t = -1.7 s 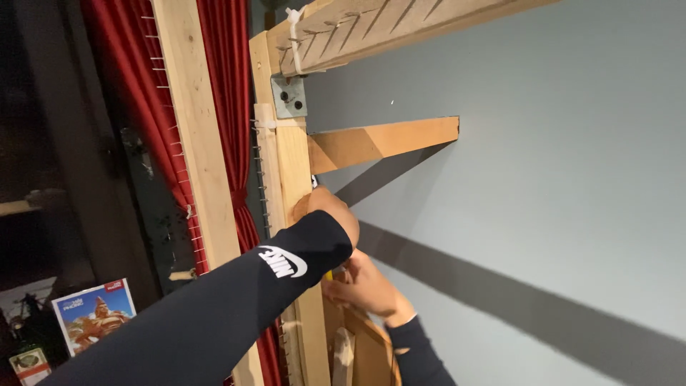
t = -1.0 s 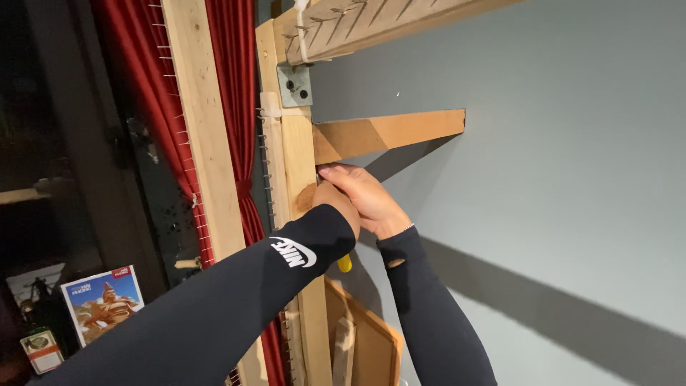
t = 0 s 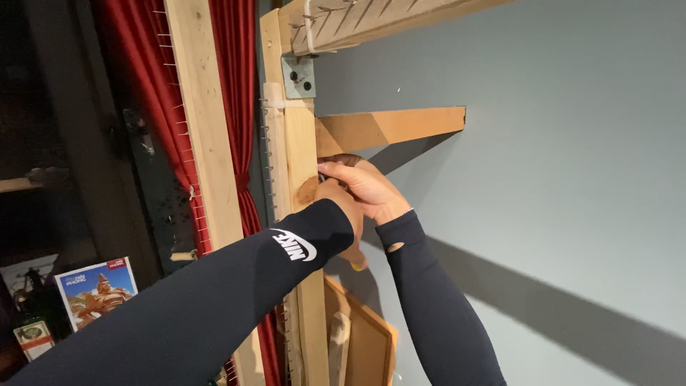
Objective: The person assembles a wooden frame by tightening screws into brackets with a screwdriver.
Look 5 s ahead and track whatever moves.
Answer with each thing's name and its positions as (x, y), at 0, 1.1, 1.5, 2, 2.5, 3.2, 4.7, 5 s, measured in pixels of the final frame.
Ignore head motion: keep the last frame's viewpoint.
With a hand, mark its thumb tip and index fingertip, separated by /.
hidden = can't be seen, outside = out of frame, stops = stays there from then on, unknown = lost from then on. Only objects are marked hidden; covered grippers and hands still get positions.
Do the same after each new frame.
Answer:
yellow-handled screwdriver: (355, 257) (392, 321) (320, 264) (288, 290) outside hidden hidden hidden
small black screw: hidden hidden (369, 221) (316, 272) hidden hidden hidden hidden
left hand: (343, 241)/(342, 208) (387, 324)/(383, 315) (344, 257)/(348, 273) (299, 272)/(313, 278) outside unknown
right hand: (322, 164)/(310, 165) (330, 193)/(327, 198) (372, 230)/(362, 225) (330, 265)/(318, 263) outside unknown

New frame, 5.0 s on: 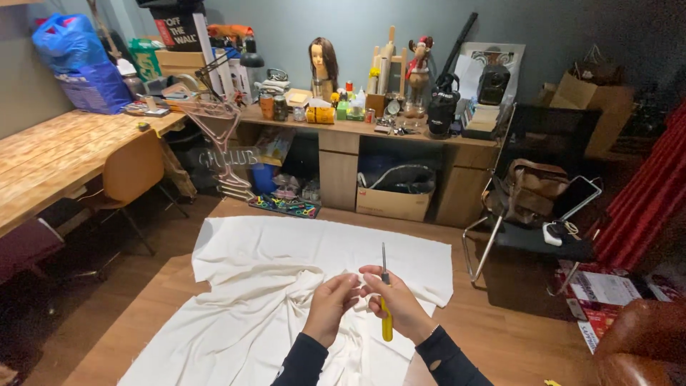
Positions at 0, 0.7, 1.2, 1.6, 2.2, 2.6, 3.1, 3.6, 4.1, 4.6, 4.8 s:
yellow-handled screwdriver: (386, 303) (371, 173) (349, 129) (340, 118) (331, 108) hidden hidden hidden hidden hidden hidden
round white lid: hidden hidden hidden (320, 121) (320, 121) (320, 121) (320, 121) (329, 124) (327, 121) (322, 110) (317, 102)
left hand: (350, 278)/(357, 278) (332, 178)/(329, 175) (316, 130)/(316, 130) (307, 119)/(307, 118) (304, 117)/(304, 119) (315, 129)/(315, 130) (326, 139)/(325, 138) (335, 148)/(331, 141) (331, 145)/(329, 139) (326, 137)/(324, 129) (322, 130)/(318, 123)
right hand: (369, 276)/(362, 273) (367, 159)/(357, 156) (347, 119)/(337, 117) (340, 110)/(332, 108) (324, 106)/(325, 109) (321, 112)/(326, 103) (332, 107)/(338, 100) (337, 109)/(344, 102) (336, 108)/(343, 101) (328, 111)/(333, 104) (327, 112)/(333, 105)

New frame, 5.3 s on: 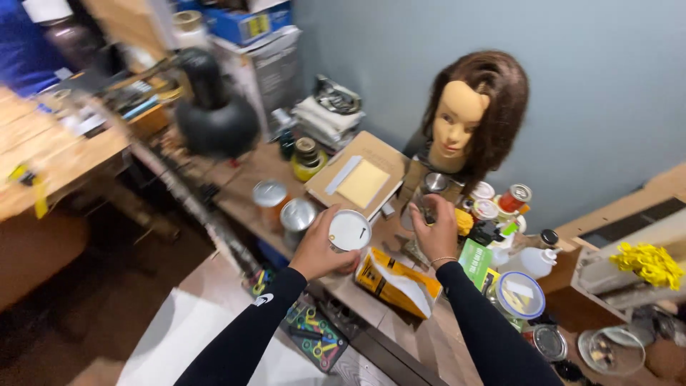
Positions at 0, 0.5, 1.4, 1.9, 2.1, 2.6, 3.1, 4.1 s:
yellow-handled screwdriver: hidden (194, 293) outside hidden hidden hidden hidden hidden
small black screw: (363, 233) (127, 362) hidden hidden hidden hidden hidden hidden
round white lid: (348, 231) outside hidden hidden hidden hidden hidden hidden
left hand: (357, 255)/(339, 206) outside/(93, 361) unknown
right hand: (411, 208)/(431, 194) (161, 305)/(168, 304) unknown

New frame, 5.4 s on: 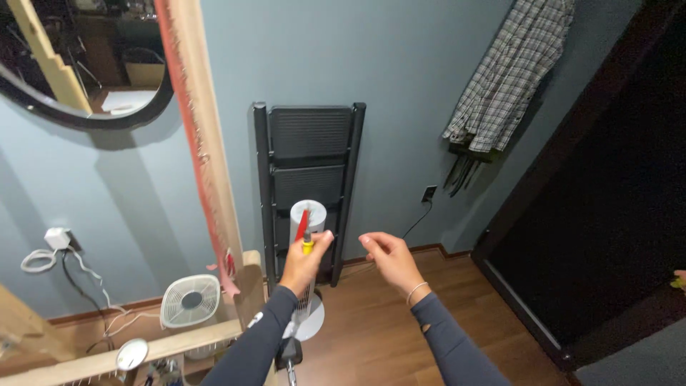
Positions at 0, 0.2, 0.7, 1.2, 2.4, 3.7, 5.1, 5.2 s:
yellow-handled screwdriver: (308, 246) (313, 222) (302, 173) (260, 154) (302, 104) (346, 145) hidden hidden
black folding step ladder: (308, 188) (308, 188) (308, 188) (337, 196) (369, 159) (425, 194) outside outside
left hand: (329, 238)/(331, 240) (337, 214)/(336, 214) (305, 162)/(308, 158) (265, 143)/(246, 143) (308, 96)/(294, 88) (350, 134)/(333, 128) unknown
right hand: (364, 240)/(360, 240) (393, 213)/(390, 216) (413, 137)/(411, 142) (382, 133)/(384, 133) (418, 103)/(417, 108) (472, 120)/(470, 121) (12, 294)/(16, 290) outside

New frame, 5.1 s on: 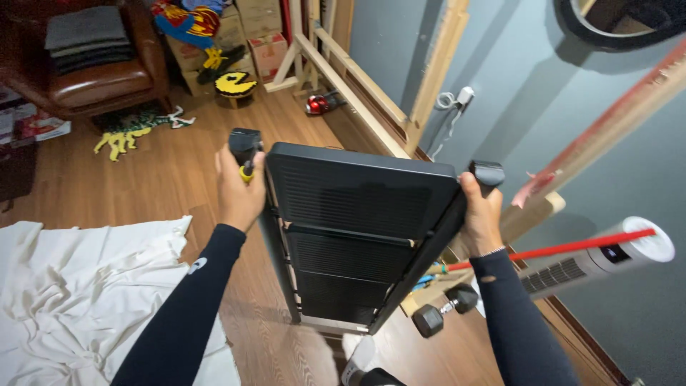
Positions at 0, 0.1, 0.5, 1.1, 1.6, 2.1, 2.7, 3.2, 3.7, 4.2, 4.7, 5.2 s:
yellow-handled screwdriver: (247, 173) (222, 162) (173, 135) (156, 122) (155, 124) (136, 119) (129, 119) (133, 116) (125, 119) (112, 95) (201, 102) (250, 104)
black folding step ladder: (348, 247) (330, 231) (286, 182) (257, 169) (248, 169) (257, 170) (253, 171) (263, 162) (255, 160) (246, 159) (243, 154) (256, 156)
left hand: (260, 155)/(242, 141) (235, 145)/(216, 136) (184, 119)/(164, 110) (167, 110)/(152, 101) (167, 111)/(155, 104) (148, 104)/(139, 100) (129, 97)/(133, 102) (134, 95)/(137, 95) (125, 98)/(126, 95) (117, 77)/(117, 76) (213, 92)/(214, 83) (258, 95)/(256, 94)
right hand: (467, 176)/(466, 174) (436, 157)/(434, 153) (361, 117)/(365, 115) (323, 124)/(327, 126) (339, 94)/(318, 129) (264, 112)/(271, 136) (280, 109)/(277, 133) (250, 107)/(241, 132) (257, 113)/(243, 134) (260, 111)/(244, 131) stops

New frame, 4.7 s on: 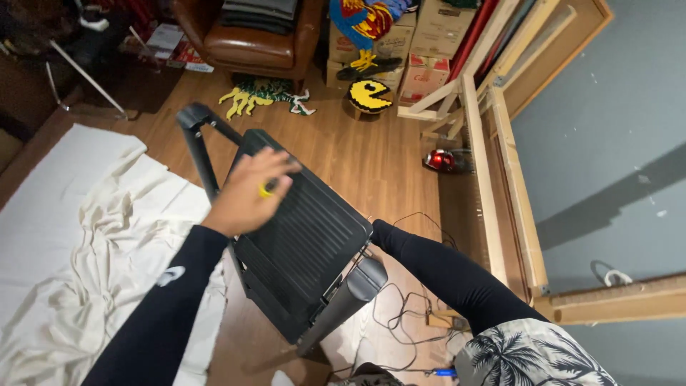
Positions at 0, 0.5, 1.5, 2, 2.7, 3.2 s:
yellow-handled screwdriver: (266, 190) (330, 201) (382, 200) (388, 198) (293, 170) (305, 197)
black folding step ladder: (295, 247) (311, 251) (342, 251) (349, 241) (351, 269) (352, 296)
left hand: (285, 184)/(295, 169) (344, 196)/(345, 187) (389, 202)/(392, 189) (391, 203)/(394, 194) (311, 162)/(304, 154) (325, 188)/(322, 196)
right hand: (353, 195)/(326, 203) (354, 189)/(326, 199) (406, 183)/(380, 217) (434, 201)/(401, 224) (452, 289)/(457, 279) (483, 316)/(481, 308)

